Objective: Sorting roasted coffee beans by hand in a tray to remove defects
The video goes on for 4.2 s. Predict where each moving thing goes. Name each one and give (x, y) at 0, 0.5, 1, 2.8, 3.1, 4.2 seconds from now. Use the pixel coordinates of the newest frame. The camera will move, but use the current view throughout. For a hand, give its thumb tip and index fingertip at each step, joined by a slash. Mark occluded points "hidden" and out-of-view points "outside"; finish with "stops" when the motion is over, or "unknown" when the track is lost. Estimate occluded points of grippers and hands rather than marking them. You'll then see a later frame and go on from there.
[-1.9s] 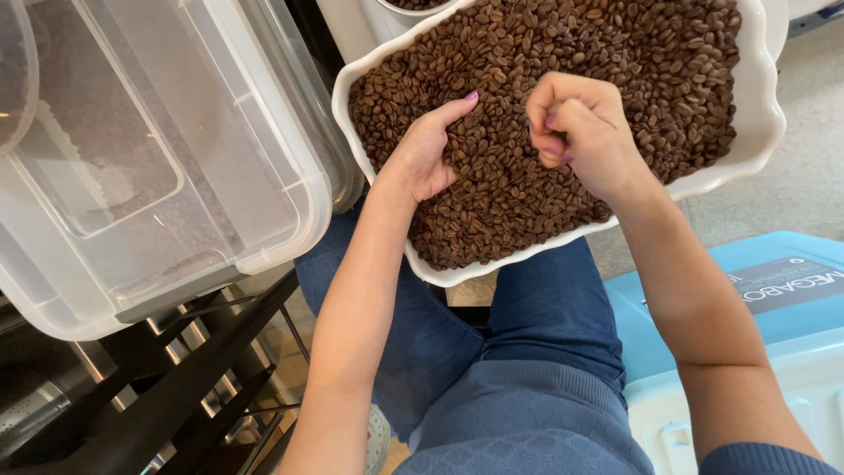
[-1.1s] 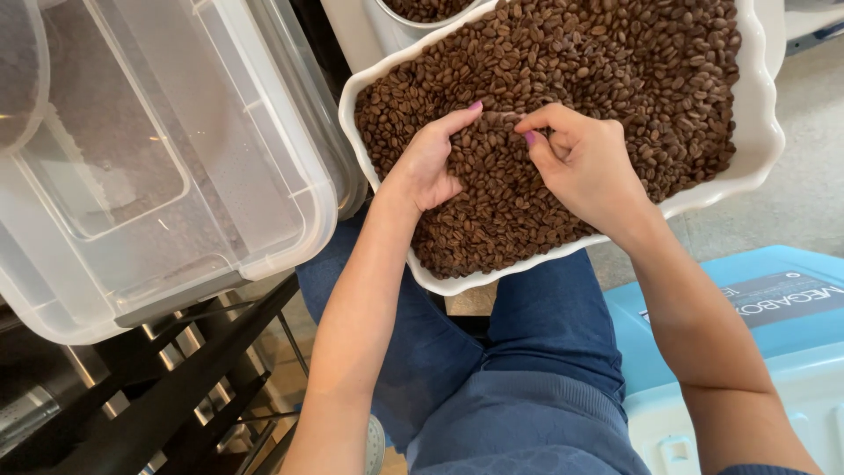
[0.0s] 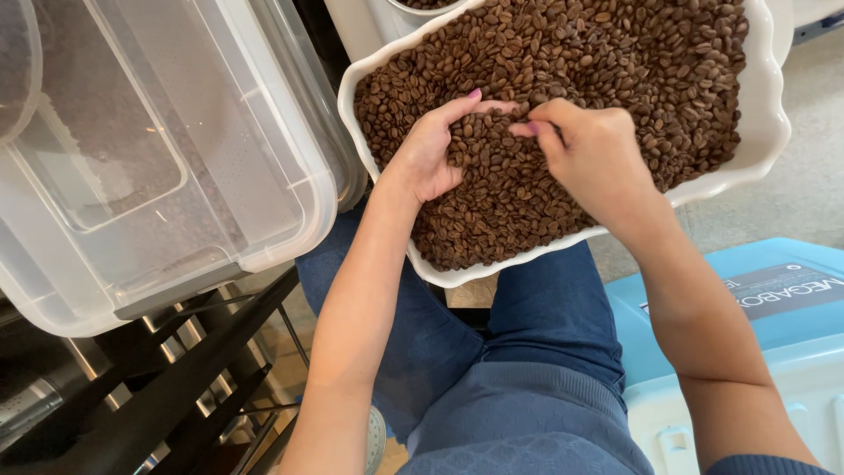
left hand: (483, 88)/(516, 107) (482, 91)/(530, 106) (479, 89)/(529, 107) (481, 137)/(515, 108) (485, 144)/(519, 110) (551, 87)/(515, 86)
right hand: (534, 123)/(523, 123) (552, 134)/(546, 139) (527, 151)/(520, 146) unknown

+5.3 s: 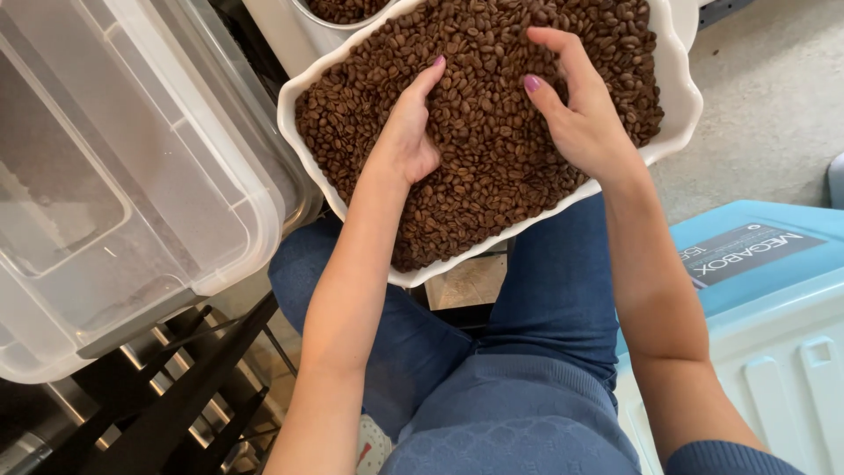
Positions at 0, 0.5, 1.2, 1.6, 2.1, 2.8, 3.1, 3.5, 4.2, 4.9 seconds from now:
left hand: (445, 58)/(474, 69) (443, 61)/(471, 69) (440, 65)/(471, 73) (439, 66)/(467, 76) (439, 64)/(464, 76) (435, 73)/(456, 75) stops
right hand: (531, 78)/(527, 41) (502, 145)/(497, 130) (523, 128)/(517, 118) (491, 139)/(490, 132) (495, 139)/(495, 141) (570, 95)/(543, 96) (530, 74)/(512, 62) (473, 148)/(456, 127) (522, 56)/(526, 50) (517, 47)/(516, 37)

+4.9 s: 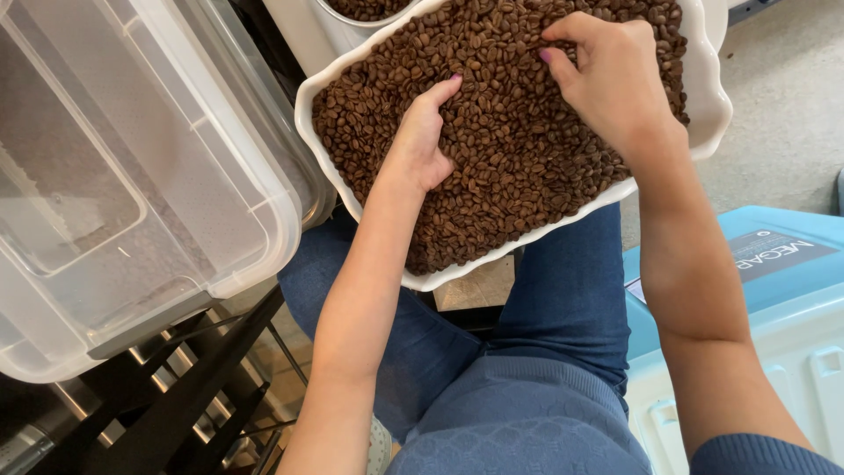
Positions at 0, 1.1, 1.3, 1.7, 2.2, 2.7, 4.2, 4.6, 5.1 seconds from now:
left hand: (460, 79)/(482, 81) (460, 79)/(478, 84) (460, 77)/(477, 82) (459, 79)/(478, 81) (459, 80)/(477, 82) (461, 81)/(478, 83) (467, 69)/(486, 83) (464, 72)/(471, 86) (444, 100)/(458, 86)
right hand: (546, 52)/(545, 41) (537, 62)/(547, 71) (547, 60)/(557, 69) (570, 50)/(561, 67) (579, 36)/(586, 59) (580, 84)/(581, 90) (484, 149)/(484, 145) (502, 122)/(496, 126) (505, 108)/(496, 112)

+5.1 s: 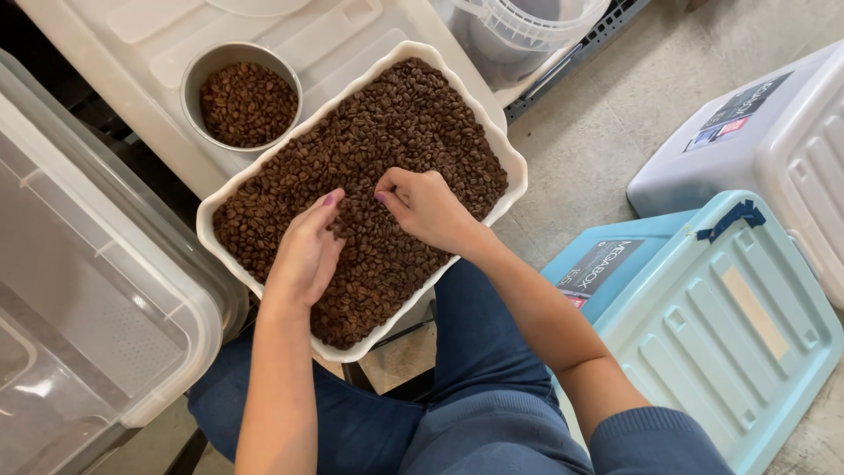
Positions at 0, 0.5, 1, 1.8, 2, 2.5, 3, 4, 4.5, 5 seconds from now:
left hand: (336, 193)/(344, 184) (327, 203)/(334, 192) (330, 207)/(336, 192) (352, 171)/(366, 168) (351, 170)/(368, 170) (342, 164)/(365, 176) (343, 169)/(365, 183) (343, 176)/(359, 178) stops
right hand: (383, 191)/(378, 196) (291, 117)/(300, 126) (274, 157)/(262, 133) (426, 185)/(437, 186) (415, 192)/(405, 176) (399, 215)/(378, 187) (416, 201)/(399, 190) (427, 142)/(427, 139) (431, 160)/(420, 156) (424, 175)/(413, 173)

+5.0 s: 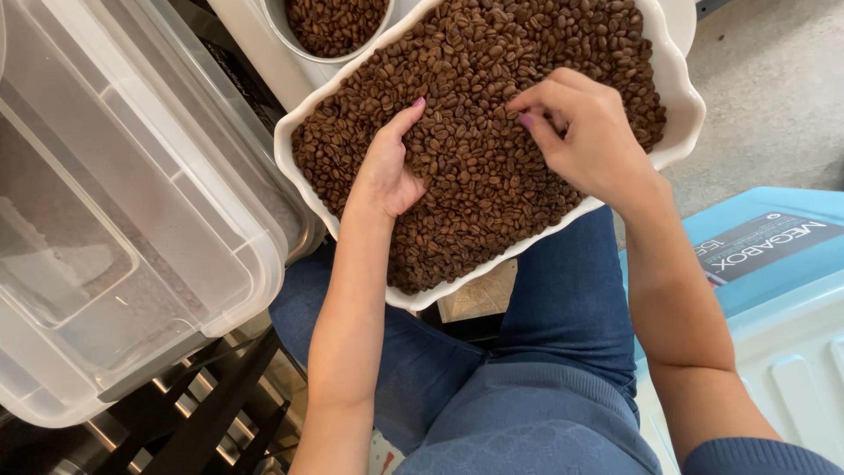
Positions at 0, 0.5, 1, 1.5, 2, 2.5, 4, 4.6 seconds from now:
left hand: (425, 102)/(447, 106) (424, 104)/(447, 106) (424, 104)/(442, 106) (424, 103)/(445, 104) (422, 105)/(449, 103) (421, 109)/(451, 106) (392, 131)/(420, 140) (401, 131)/(422, 132)
right hand: (529, 113)/(513, 109) (515, 129)/(507, 117) (543, 116)/(530, 103) (518, 133)/(507, 127) (474, 159)/(469, 152) (460, 165)/(453, 154) (549, 108)/(533, 115) (543, 121)/(536, 98)

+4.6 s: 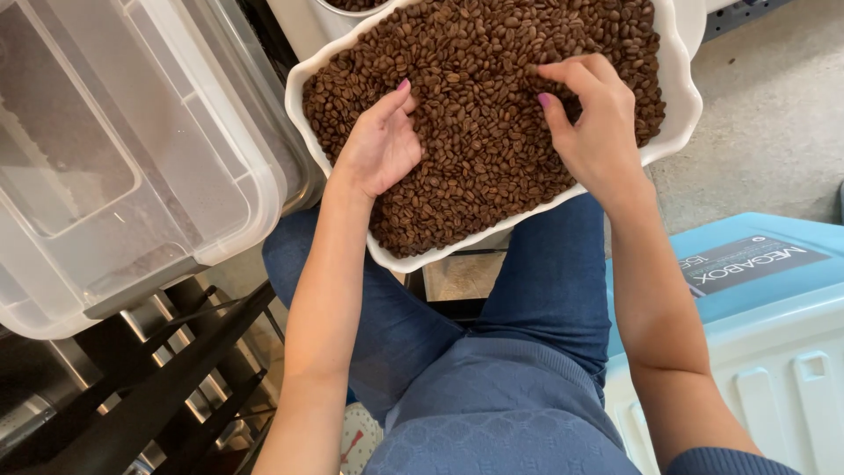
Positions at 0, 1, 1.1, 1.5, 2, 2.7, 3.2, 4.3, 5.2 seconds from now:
right hand: (545, 93)/(542, 70) (549, 71)/(538, 67) (549, 79)/(533, 74) (505, 120)/(490, 120) (534, 112)/(527, 112) (522, 113)/(520, 115) (559, 86)/(550, 114) (581, 94)/(573, 76) (509, 122)/(497, 108)

